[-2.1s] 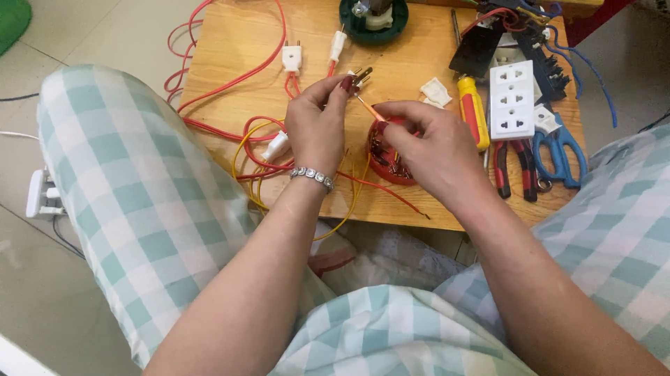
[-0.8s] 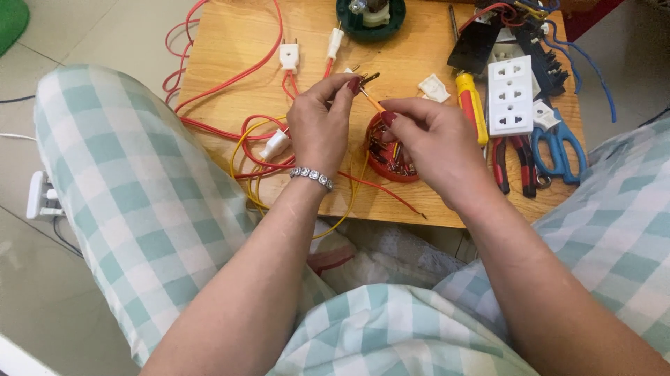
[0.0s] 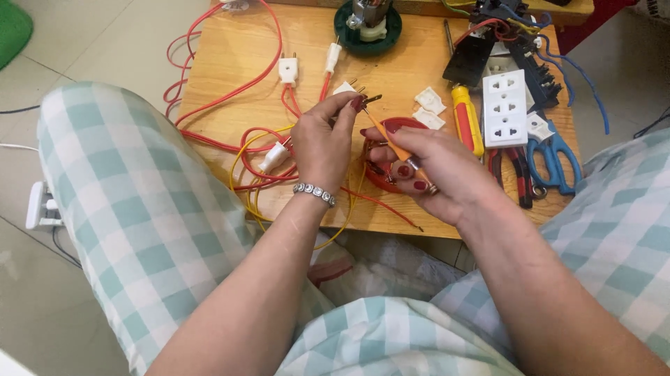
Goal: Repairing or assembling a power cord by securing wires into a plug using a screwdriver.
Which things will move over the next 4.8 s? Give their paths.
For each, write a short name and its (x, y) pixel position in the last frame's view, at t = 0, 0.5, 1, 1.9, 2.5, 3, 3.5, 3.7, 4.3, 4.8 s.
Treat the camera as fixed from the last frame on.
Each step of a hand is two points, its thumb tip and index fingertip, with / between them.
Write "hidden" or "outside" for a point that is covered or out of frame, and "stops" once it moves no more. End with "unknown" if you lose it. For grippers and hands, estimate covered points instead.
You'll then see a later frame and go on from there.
small orange screwdriver: (396, 148) (385, 132) (380, 129) (440, 85) (420, 81) (384, 115) (390, 120) (388, 123) (387, 119) (388, 125)
brass plug pin with screw terminal: (371, 100) (367, 97) (368, 99) (383, 101) (396, 108) (358, 94) (360, 95) (359, 88) (364, 85) (372, 92)
red two-core wire with stripped ends: (358, 195) (358, 195) (358, 196) (347, 196) (349, 203) (342, 195) (343, 195) (344, 195) (349, 193) (350, 195)
left hand: (352, 106)/(360, 96) (348, 105)/(357, 93) (350, 105)/(359, 96) (365, 108)/(374, 97) (381, 119)/(389, 121) (345, 99)/(356, 98) (349, 96)/(354, 98) (346, 93)/(349, 91) (356, 96)/(358, 83) (363, 107)/(366, 87)
right hand: (394, 133)/(373, 132) (392, 149)/(375, 124) (396, 138)/(379, 123) (420, 89)/(413, 96) (409, 90)/(407, 116) (398, 128)/(379, 108) (392, 132)/(382, 118) (387, 140)/(378, 113) (402, 136)/(387, 108) (399, 143)/(386, 119)

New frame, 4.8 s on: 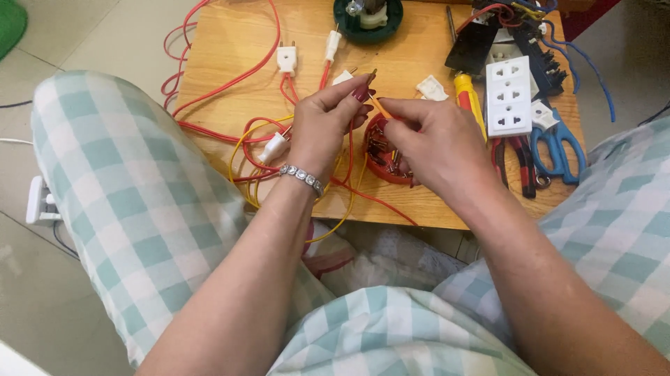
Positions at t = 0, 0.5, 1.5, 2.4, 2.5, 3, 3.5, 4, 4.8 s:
small orange screwdriver: (385, 114) (372, 108) (384, 105) (384, 112) (384, 112) (378, 115) (383, 118) (377, 114) (375, 112)
red two-core wire with stripped ends: (348, 186) (348, 189) (341, 183) (342, 181) (342, 181) (342, 184) (343, 184) (339, 183) (337, 176)
left hand: (360, 96)/(363, 75) (352, 97)/(353, 77) (351, 87)/(362, 88) (353, 103)/(353, 84) (353, 103)/(354, 84) (349, 108)/(357, 87) (350, 111)/(361, 91) (353, 107)/(358, 88) (349, 88)/(351, 77)
right hand: (396, 132)/(384, 108) (382, 123)/(382, 108) (396, 120)/(376, 90) (392, 121)/(390, 105) (394, 123)/(388, 105) (393, 124)/(384, 117) (397, 134)/(381, 119) (394, 128)/(383, 123) (382, 132)/(371, 119)

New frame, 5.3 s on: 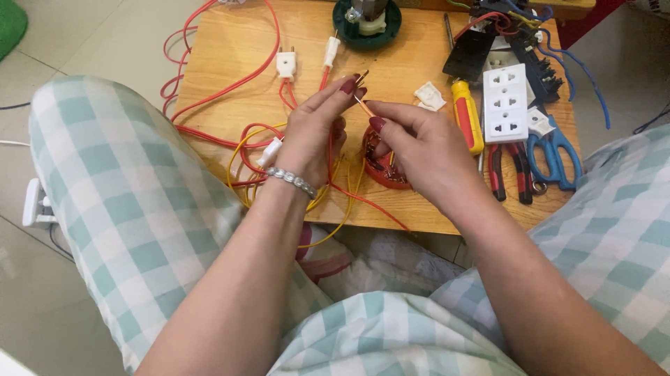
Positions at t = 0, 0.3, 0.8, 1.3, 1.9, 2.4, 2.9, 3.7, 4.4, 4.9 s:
small orange screwdriver: (370, 113) (374, 117) (398, 108) (381, 109) (379, 116) (379, 115) (417, 104) (431, 90) (429, 98) (379, 120)
brass plug pin with screw terminal: (360, 79) (362, 84) (356, 92) (358, 87) (363, 93) (365, 94) (380, 115) (393, 108) (386, 105) (355, 87)
left hand: (350, 86)/(350, 79) (353, 93)/(354, 90) (347, 95)/(350, 96) (346, 94)/(350, 90) (351, 98)/(352, 92) (353, 99)/(355, 97) (367, 114)/(370, 110) (380, 123)/(381, 119) (379, 119)/(382, 96) (346, 106)/(349, 85)
right hand: (382, 129)/(370, 110) (393, 135)/(373, 115) (411, 125)/(395, 107) (395, 121)/(379, 108) (388, 124)/(374, 101) (388, 123)/(374, 99) (398, 98)/(389, 111) (413, 106)/(405, 112) (401, 98)/(397, 106) (396, 132)/(377, 108)

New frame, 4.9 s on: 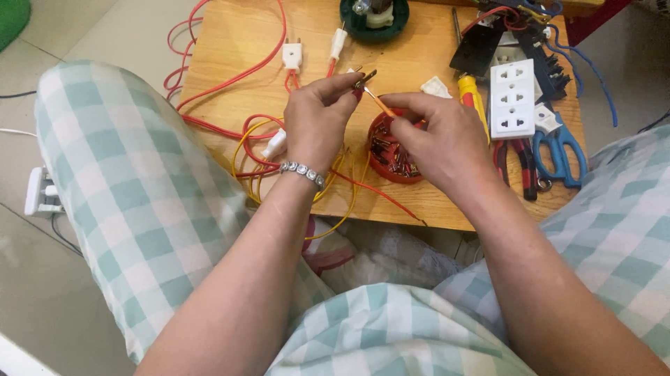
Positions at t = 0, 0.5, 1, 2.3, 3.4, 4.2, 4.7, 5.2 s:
small orange screwdriver: (389, 113) (389, 113) (387, 113) (389, 98) stops
brass plug pin with screw terminal: (365, 79) (374, 82) (377, 95) (378, 76) (381, 79) (379, 86) (379, 74) (381, 85)
left hand: (356, 98)/(359, 77) (361, 97)/(367, 77) (369, 101)/(368, 79) (363, 84)/(366, 75) (367, 90)/(371, 84) (360, 98)/(367, 95) (365, 81)/(369, 79) (364, 90)/(368, 86)
right hand: (406, 125)/(387, 100) (404, 127)/(389, 104) (408, 122)/(393, 99) (396, 105)/(390, 89) (392, 106)/(387, 95) (391, 108)/(385, 99) (395, 101)/(388, 93) (392, 107)/(385, 99)

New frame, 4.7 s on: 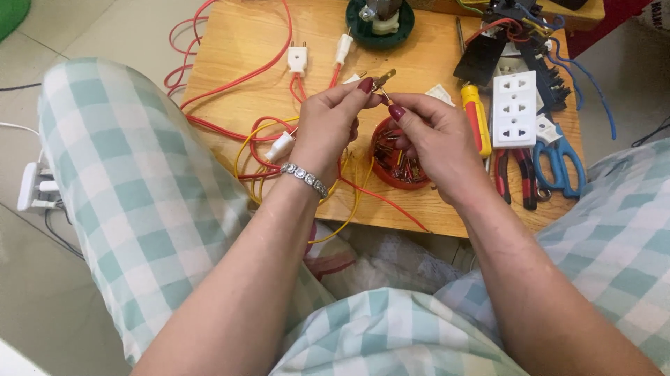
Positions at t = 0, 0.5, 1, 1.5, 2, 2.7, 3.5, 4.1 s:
small orange screwdriver: (390, 102) (388, 106) (388, 105) (446, 88) (445, 99) (455, 97) (451, 97) (439, 98)
brass plug pin with screw terminal: (382, 80) (384, 91) (385, 90) (390, 87) (392, 102) (397, 101) (401, 99) (395, 102)
red two-core wire with stripped ends: (345, 180) (339, 182) (339, 180) (342, 182) (341, 186) (352, 195) (362, 194) (367, 201)
left hand: (368, 87)/(371, 85) (367, 96)/(371, 92) (365, 97)/(372, 91) (365, 89)/(377, 91) (379, 96)/(387, 103) (400, 108)/(398, 97) (385, 97)/(392, 78) (377, 99)/(384, 83)
right hand: (397, 108)/(390, 99) (394, 113)/(387, 105) (393, 112)/(387, 100) (418, 85)/(411, 85) (411, 97)/(408, 113) (422, 94)/(409, 110) (416, 90)/(409, 109) (410, 95)/(408, 112)

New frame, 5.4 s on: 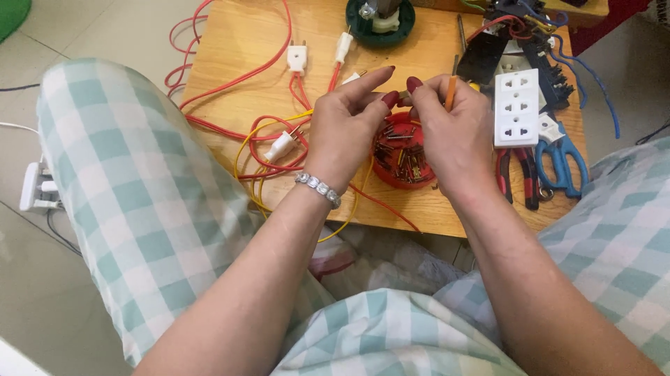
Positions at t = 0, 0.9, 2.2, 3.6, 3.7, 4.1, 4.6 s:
small orange screwdriver: (450, 95) (459, 88) (452, 92) (462, 98) (468, 95) (482, 90) (476, 92)
brass plug pin with screw terminal: (404, 98) (409, 89) (408, 94) (413, 102) (414, 99) (424, 96) (423, 97)
red two-core wire with stripped ends: (357, 189) (357, 179) (356, 183) (359, 189) (360, 186) (365, 181) (390, 179)
left hand: (384, 106)/(390, 72) (392, 91)/(397, 82) (390, 97)/(400, 96) (402, 111)/(402, 100) (397, 105)/(399, 102) (403, 118)/(410, 107) (393, 122)/(405, 101)
right hand: (416, 87)/(411, 107) (423, 76)/(416, 97) (420, 79)/(415, 105) (427, 92)/(419, 104) (436, 83)/(428, 94) (447, 81)/(439, 88) (443, 85)/(440, 95)

